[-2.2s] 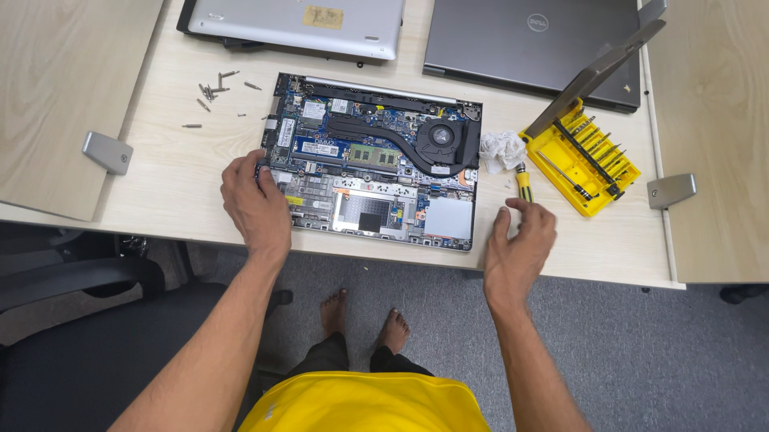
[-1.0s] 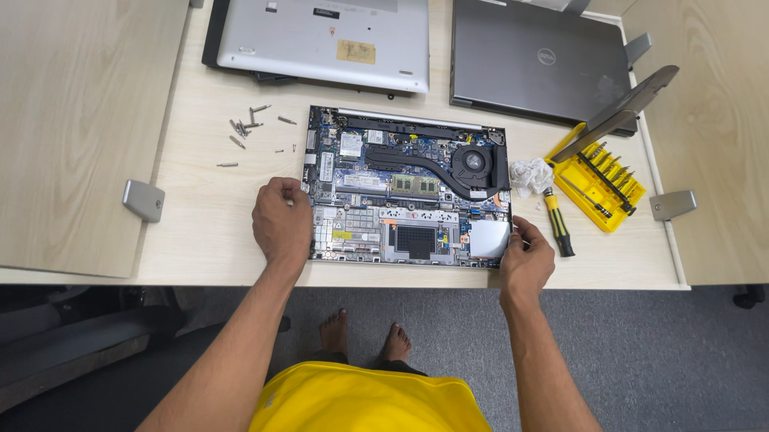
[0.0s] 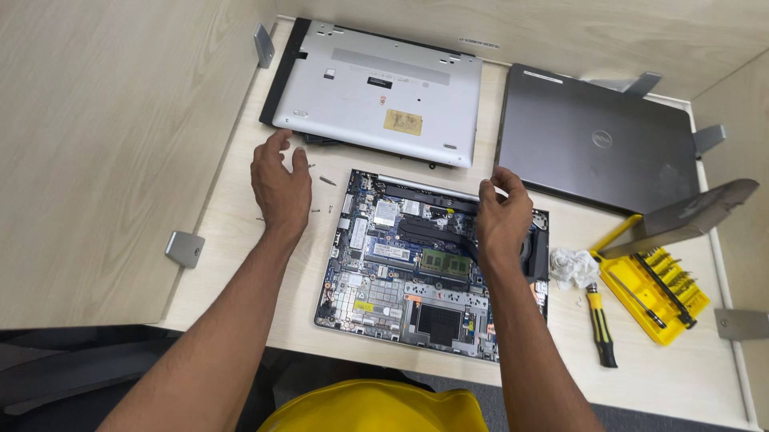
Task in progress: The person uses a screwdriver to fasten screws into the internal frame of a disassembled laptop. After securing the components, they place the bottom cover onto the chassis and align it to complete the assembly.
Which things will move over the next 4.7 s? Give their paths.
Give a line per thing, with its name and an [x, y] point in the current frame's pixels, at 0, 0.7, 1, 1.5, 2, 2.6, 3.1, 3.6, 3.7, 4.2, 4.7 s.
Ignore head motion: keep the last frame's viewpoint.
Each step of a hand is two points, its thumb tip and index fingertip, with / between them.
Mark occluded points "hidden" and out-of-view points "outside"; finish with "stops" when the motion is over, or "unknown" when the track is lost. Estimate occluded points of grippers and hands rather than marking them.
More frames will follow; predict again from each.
silver laptop bottom cover: [380, 94] [373, 79] [375, 85] [395, 104] [423, 170] [436, 281] [431, 302] [426, 284] [426, 281] stops
left hand: [300, 154]/[289, 137] [286, 110]/[256, 99] [293, 121]/[282, 124] [308, 140]/[282, 127] [324, 210]/[303, 190] [329, 336]/[300, 308] [327, 354]/[297, 327] [327, 331]/[298, 306] [328, 327]/[299, 303] [334, 320]/[302, 296] [335, 323]/[300, 296]
right hand: [487, 187]/[497, 174] [450, 151]/[465, 142] [456, 154]/[463, 145] [483, 179]/[490, 166] [525, 256]/[533, 239] [548, 367]/[556, 344] [538, 382]/[548, 357] [529, 359]/[542, 337] [530, 359]/[540, 336] [532, 355]/[544, 335] [530, 353]/[546, 337]

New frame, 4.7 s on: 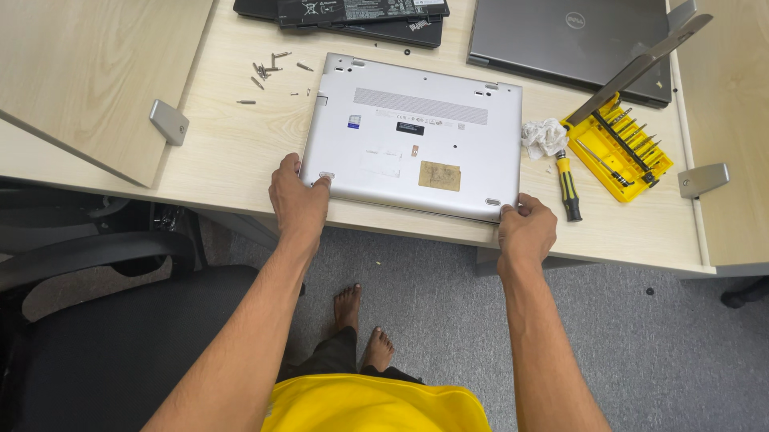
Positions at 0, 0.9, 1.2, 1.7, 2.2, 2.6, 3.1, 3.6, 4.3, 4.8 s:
left hand: [328, 180]/[296, 160] [300, 167]/[303, 169] [308, 164]/[312, 170] [303, 151]/[309, 169] [313, 150]/[314, 165] [317, 143]/[311, 159] [318, 116]/[317, 138] [323, 115]/[320, 137] [324, 91]/[316, 110] [323, 100]/[316, 120]
right hand: [505, 210]/[521, 200] [523, 196]/[514, 205] [515, 194]/[504, 202] [514, 195]/[507, 197] [516, 185]/[506, 198] [514, 185]/[506, 195] [522, 165]/[518, 193] [517, 171]/[513, 191] [517, 126]/[514, 148] [512, 130]/[523, 152]

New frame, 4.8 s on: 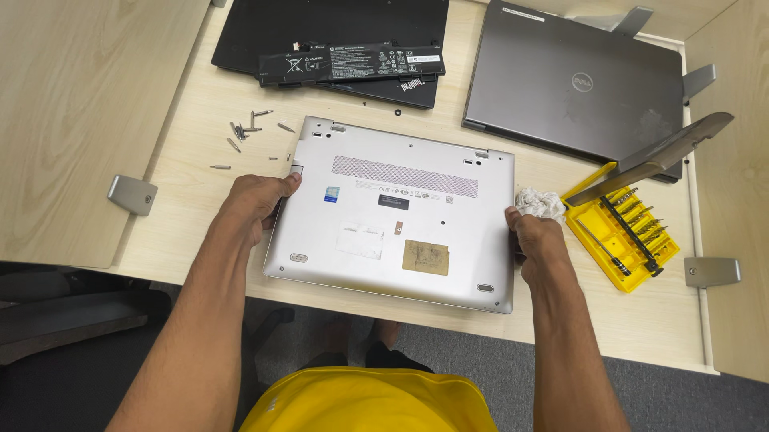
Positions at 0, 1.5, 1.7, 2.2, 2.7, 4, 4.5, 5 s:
silver laptop bottom cover: [394, 211] [408, 224] [406, 214] stops
left hand: [299, 179]/[294, 195] [313, 157]/[308, 183] [310, 149]/[310, 155] [314, 131]/[317, 151] [317, 118]/[322, 136] [314, 119]/[313, 133] [315, 121]/[314, 134] [316, 128]/[317, 138]
right hand: [508, 209]/[521, 226] [524, 187]/[524, 209] [525, 182]/[513, 200] [523, 179]/[513, 191] [528, 154]/[518, 169] [523, 157]/[516, 169] [511, 152]/[511, 165] [518, 152]/[526, 167]

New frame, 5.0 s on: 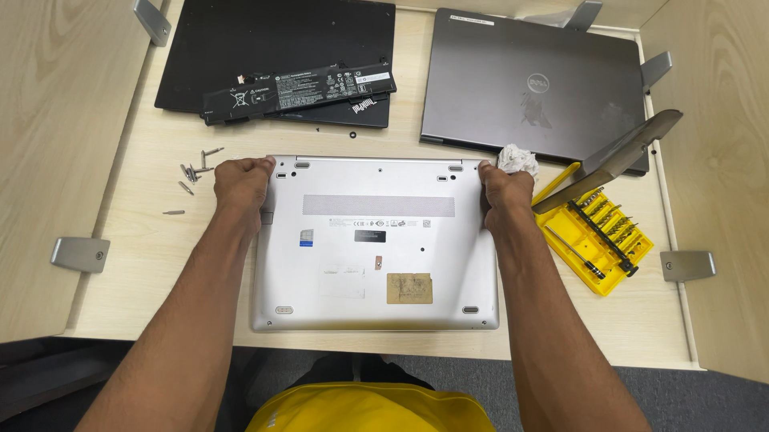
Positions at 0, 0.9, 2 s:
left hand: [271, 163]/[274, 172] [283, 182]/[276, 162] [217, 234]/[214, 211]
right hand: [484, 162]/[495, 176] [493, 177]/[504, 181] [510, 288]/[510, 264]

